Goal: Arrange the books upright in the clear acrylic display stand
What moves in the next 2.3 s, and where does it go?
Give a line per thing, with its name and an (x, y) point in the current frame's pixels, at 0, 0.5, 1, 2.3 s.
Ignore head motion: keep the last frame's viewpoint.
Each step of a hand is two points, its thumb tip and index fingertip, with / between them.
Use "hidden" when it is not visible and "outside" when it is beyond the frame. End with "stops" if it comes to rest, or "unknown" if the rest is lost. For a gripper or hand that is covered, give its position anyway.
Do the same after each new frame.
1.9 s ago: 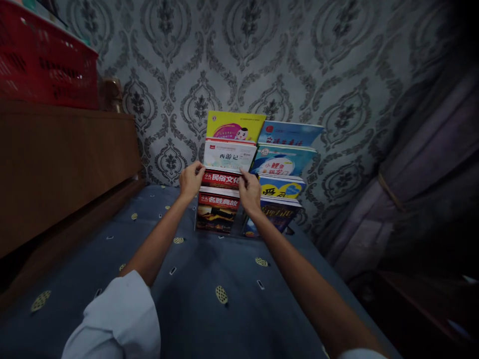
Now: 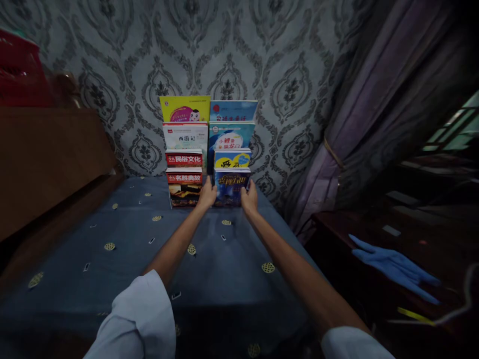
left hand: (217, 185)/(214, 174) (215, 182)/(218, 177) (214, 182)/(219, 178) (196, 263)/(203, 257)
right hand: (243, 187)/(247, 178) (241, 188)/(243, 179) (243, 188)/(245, 180) (241, 245)/(234, 241)

